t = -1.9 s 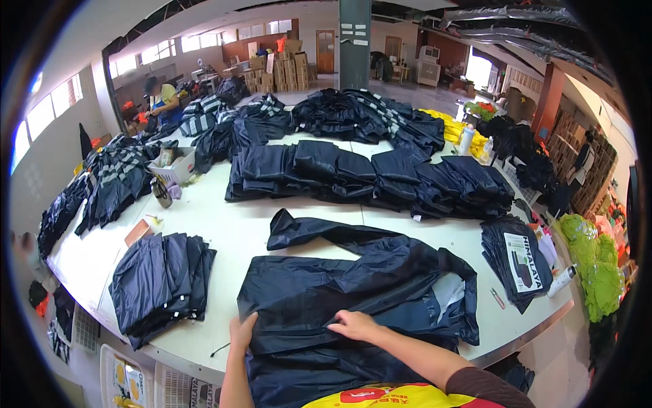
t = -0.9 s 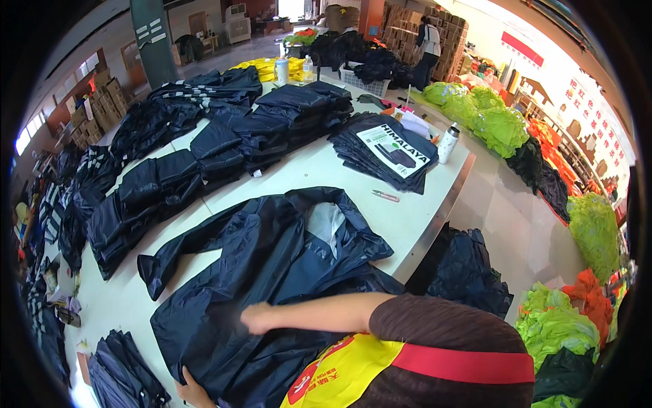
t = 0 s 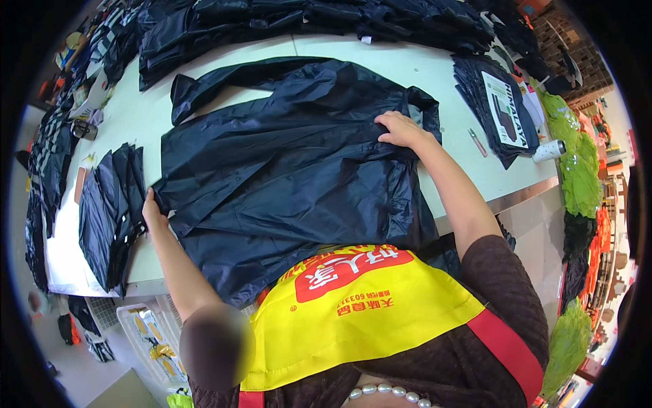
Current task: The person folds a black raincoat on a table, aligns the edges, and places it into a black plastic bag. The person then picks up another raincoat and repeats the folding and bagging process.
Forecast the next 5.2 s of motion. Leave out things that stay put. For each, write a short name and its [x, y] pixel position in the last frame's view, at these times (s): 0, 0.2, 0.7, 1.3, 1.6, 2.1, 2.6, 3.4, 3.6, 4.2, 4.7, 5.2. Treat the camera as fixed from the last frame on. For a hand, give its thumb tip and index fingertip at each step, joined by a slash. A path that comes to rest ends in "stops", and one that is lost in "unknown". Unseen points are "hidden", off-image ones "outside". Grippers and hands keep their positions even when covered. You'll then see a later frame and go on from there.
black raincoat: [295, 168] [300, 164] [322, 159] [330, 156] [337, 155] [335, 152] [324, 152] [275, 173] [275, 168] [261, 172] [263, 169] [262, 176]
left hand: [149, 188]/[158, 189] [182, 166]/[172, 163] [325, 153]/[319, 146] [323, 153]/[321, 148] [326, 153]/[322, 153] [323, 156]/[316, 155] [329, 150]/[319, 148] [221, 195]/[219, 189] [196, 193]/[195, 189] [182, 207]/[182, 201] [186, 198]/[184, 192] [189, 197]/[185, 196]
right hand: [382, 138]/[378, 121] [387, 139]/[389, 128] [388, 135]/[389, 135] [389, 140]/[393, 140] [391, 143]/[394, 140] [390, 145]/[398, 142] [365, 128]/[361, 127] [305, 156]/[305, 152] [314, 151]/[315, 147] [257, 170]/[258, 167] [263, 171]/[261, 165] [263, 171]/[262, 165]

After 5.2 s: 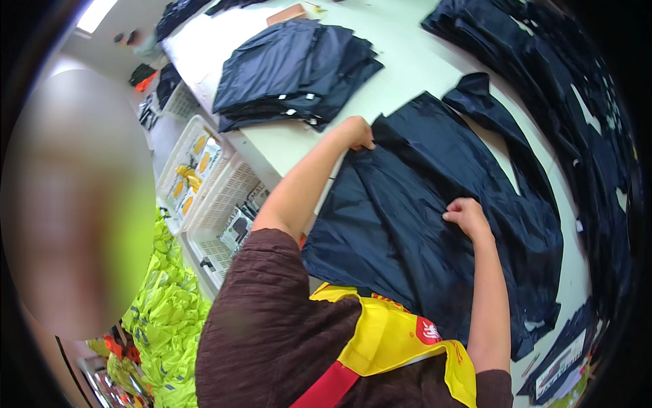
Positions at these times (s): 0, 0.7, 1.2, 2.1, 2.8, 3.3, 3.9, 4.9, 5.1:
black raincoat: [433, 209] [482, 256] [464, 237] [247, 303] [497, 289] [495, 258] [485, 237] [493, 206] [483, 208]
left hand: [372, 150]/[369, 143] [412, 205]/[413, 196] [478, 308]/[482, 293] [63, 162]/[74, 130] [589, 255]/[603, 230] [427, 215]/[431, 181] [404, 134]/[395, 133] [469, 42]/[470, 46] [460, 51]/[453, 51]
right hand: [446, 218]/[450, 211] [529, 341]/[533, 343] [482, 344]/[507, 321] outside [481, 388]/[478, 384] [473, 389]/[468, 395] [551, 313]/[551, 322] [590, 272]/[593, 269] [583, 253]/[587, 255]

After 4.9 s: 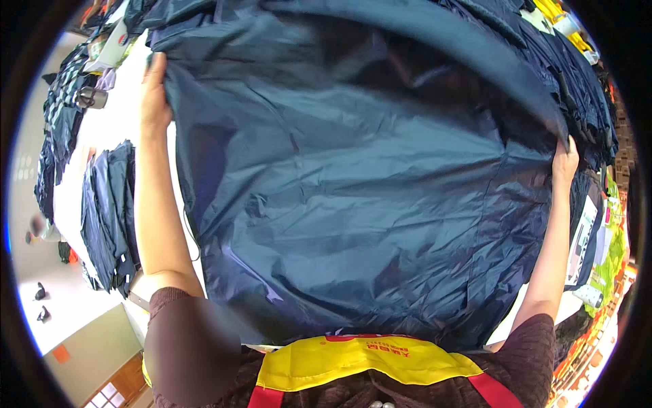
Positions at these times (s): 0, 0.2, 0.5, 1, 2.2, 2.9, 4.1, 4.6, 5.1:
black raincoat: [357, 184] [356, 182] [366, 198] [375, 221] [396, 292] [370, 217] [354, 276] [366, 253] [365, 259]
left hand: [167, 52]/[179, 48] [193, 52]/[192, 56] [226, 101]/[208, 81] [222, 264]/[189, 249] [427, 357]/[443, 342] [289, 338]/[274, 322] [198, 314]/[202, 312] [230, 294]/[232, 295] [227, 337]/[223, 328]
right hand: [555, 137]/[556, 130] [531, 120]/[537, 117] [523, 159]/[542, 142] [501, 266]/[526, 246] outside/[492, 392] [479, 303]/[481, 302] [406, 357]/[403, 350] [448, 321]/[466, 303] [461, 330]/[459, 325]

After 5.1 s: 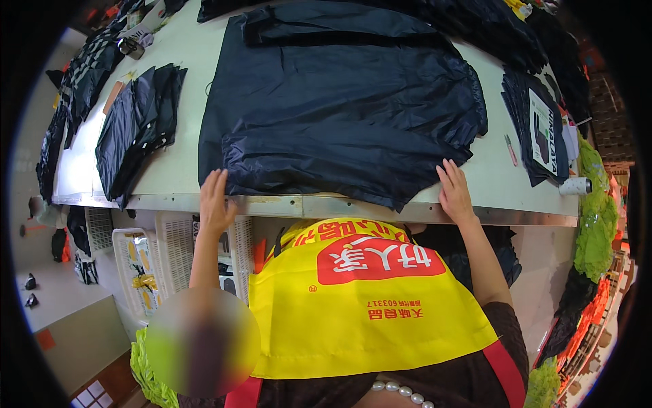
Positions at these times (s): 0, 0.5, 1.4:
black raincoat: [341, 102] [335, 121] [342, 125]
left hand: [221, 194]/[222, 170] [215, 209]/[221, 191] [211, 166]/[201, 168]
right hand: [446, 186]/[439, 165] [448, 195]/[433, 186] [448, 165]/[453, 169]

